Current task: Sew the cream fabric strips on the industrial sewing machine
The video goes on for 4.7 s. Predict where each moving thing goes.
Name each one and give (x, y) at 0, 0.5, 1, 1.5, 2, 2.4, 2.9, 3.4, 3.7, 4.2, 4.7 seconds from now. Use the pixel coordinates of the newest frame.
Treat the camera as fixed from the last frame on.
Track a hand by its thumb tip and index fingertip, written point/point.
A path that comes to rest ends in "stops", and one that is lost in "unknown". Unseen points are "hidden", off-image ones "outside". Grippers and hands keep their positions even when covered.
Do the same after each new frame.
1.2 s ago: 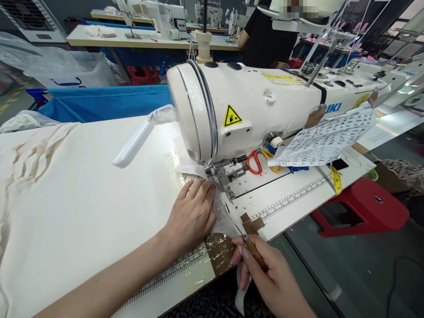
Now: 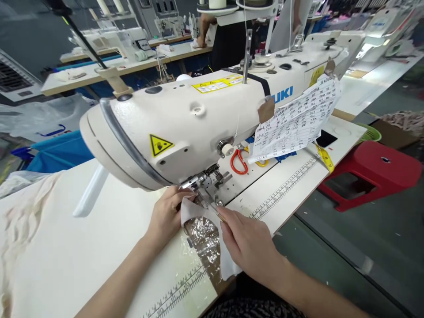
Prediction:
wooden-handled awl: (217, 210) (211, 206) (211, 205) (216, 216) (260, 281) (259, 277) (253, 265) (243, 244) (233, 235) (223, 224) (219, 219)
sheer cream fabric piece: (211, 221) (206, 217) (205, 216) (209, 221) (227, 240) (227, 240) (230, 265) (225, 261) (220, 256) (212, 245) (207, 242)
left hand: (192, 198)/(194, 198) (192, 199)/(193, 195) (191, 195)/(188, 198) (192, 203)/(198, 200) (190, 212)/(198, 197) (188, 216)/(201, 199) (187, 214)/(199, 198) (187, 210)/(201, 202) (186, 209)/(198, 196) (186, 210)/(196, 197) (189, 211)/(197, 197)
right hand: (223, 223)/(215, 209) (216, 216)/(208, 207) (216, 217)/(209, 207) (222, 224)/(215, 214) (265, 282)/(246, 276) (258, 282)/(244, 278) (243, 273)/(237, 272) (236, 252)/(227, 243) (230, 241)/(219, 236) (221, 228)/(212, 226) (217, 225)/(211, 227)

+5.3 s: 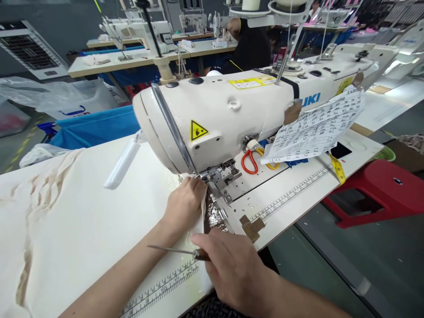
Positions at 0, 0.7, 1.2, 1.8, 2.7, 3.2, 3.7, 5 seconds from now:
wooden-handled awl: (199, 254) (221, 199) (220, 201) (219, 199) (218, 197) (219, 196) (234, 229) (238, 231)
sheer cream fabric piece: (202, 212) (208, 212) (207, 211) (207, 211) (208, 210) (206, 209) (218, 234) (223, 232)
left hand: (202, 187)/(204, 192) (203, 184)/(202, 187) (203, 183)/(202, 188) (201, 185)/(194, 194) (202, 186)/(201, 186) (200, 184)/(200, 186) (201, 199)/(213, 192) (212, 214)/(214, 193)
right hand: (208, 253)/(193, 240) (225, 208)/(218, 200) (224, 206)/(219, 201) (224, 206)/(218, 200) (223, 206)/(218, 199) (222, 206)/(220, 201) (238, 236)/(231, 227) (246, 237)/(233, 229)

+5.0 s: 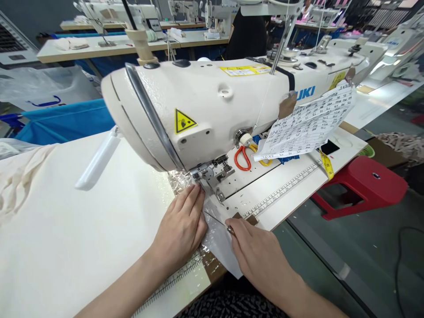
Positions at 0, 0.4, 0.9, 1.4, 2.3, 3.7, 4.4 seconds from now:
wooden-handled awl: (230, 230) (225, 227) (217, 218) (221, 226) (250, 225) (207, 224) (200, 210)
sheer cream fabric piece: (215, 231) (216, 226) (204, 217) (201, 214) (185, 189) (166, 175) (163, 167)
left hand: (203, 213)/(205, 191) (206, 218)/(208, 198) (197, 206)/(200, 189) (202, 211)/(204, 192) (203, 215)/(206, 194) (197, 204)/(199, 187) (194, 200)/(196, 184)
right hand: (238, 236)/(225, 228) (234, 234)/(222, 227) (223, 223)/(214, 215) (224, 232)/(214, 227) (249, 228)/(239, 221) (204, 221)/(198, 209) (208, 216)/(199, 201)

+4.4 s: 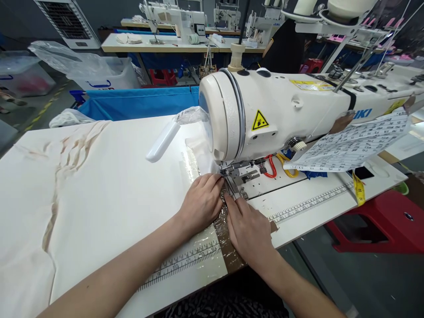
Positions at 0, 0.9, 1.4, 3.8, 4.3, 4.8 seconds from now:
wooden-handled awl: (227, 203) (228, 231) (159, 239) hidden hidden hidden
sheer cream fabric piece: hidden outside (151, 281) (255, 236) (258, 232) (252, 229)
left hand: (221, 193)/(224, 180) outside outside (230, 203)/(229, 186) (231, 206)/(230, 188) (231, 206)/(231, 188)
right hand: (234, 210)/(226, 195) (227, 242)/(224, 222) (151, 251)/(149, 246) unknown

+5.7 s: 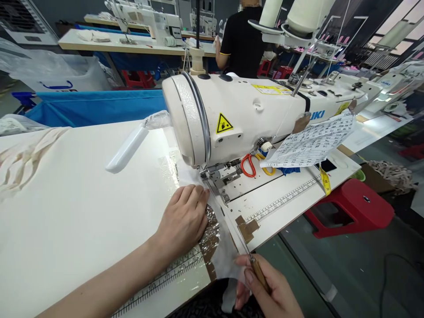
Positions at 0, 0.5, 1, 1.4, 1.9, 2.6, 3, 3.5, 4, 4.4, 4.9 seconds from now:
wooden-handled awl: (254, 263) (253, 267) (245, 255) (238, 247) (232, 299) (221, 202) (219, 199) (218, 198) (251, 259) (263, 276) (260, 267)
sheer cream fabric piece: (225, 240) (222, 236) (219, 228) (215, 223) (210, 229) (210, 201) (209, 201) (209, 201) (229, 227) (237, 240) (239, 249)
left hand: (204, 207)/(209, 191) (206, 202)/(207, 184) (208, 209)/(210, 191) (207, 205)/(209, 188) (199, 186)/(203, 188) (202, 188)/(204, 185) (203, 188)/(204, 184) (203, 186)/(199, 188) (203, 197)/(212, 192) (205, 204)/(213, 191) (200, 204)/(211, 188)
right hand: (246, 265)/(233, 263) (246, 265)/(233, 263) (238, 256)/(225, 253) (234, 252)/(219, 245) (235, 305)/(214, 274) (224, 210)/(219, 200) (222, 206)/(217, 199) (222, 207)/(217, 200) (254, 261)/(242, 256) (267, 279)/(251, 273) (256, 268)/(245, 265)

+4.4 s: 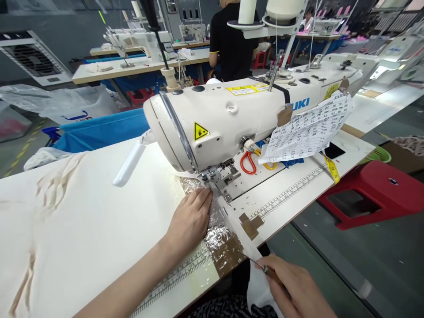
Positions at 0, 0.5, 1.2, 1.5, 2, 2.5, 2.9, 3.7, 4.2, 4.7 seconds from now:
wooden-handled awl: (268, 270) (264, 261) (255, 244) (249, 235) (237, 222) (230, 210) (227, 210) (229, 206) (220, 197) (219, 197)
sheer cream fabric piece: (240, 237) (242, 245) (236, 251) (230, 246) (223, 237) (219, 230) (214, 229) (212, 215) (207, 211) (207, 210)
left hand: (207, 206)/(214, 192) (202, 206)/(212, 190) (203, 197)/(209, 189) (199, 198)/(212, 192) (200, 199)/(211, 192) (201, 201)/(210, 194) (201, 200)/(209, 189) (201, 185)/(203, 187) stops
right hand: (272, 273)/(255, 267) (260, 262)/(251, 260) (247, 246)/(239, 247) (242, 239)/(233, 238) (233, 226)/(224, 223) (226, 215)/(218, 212) (224, 216)/(216, 214) (230, 212)/(224, 200) (223, 205)/(217, 199) (223, 205)/(217, 198)

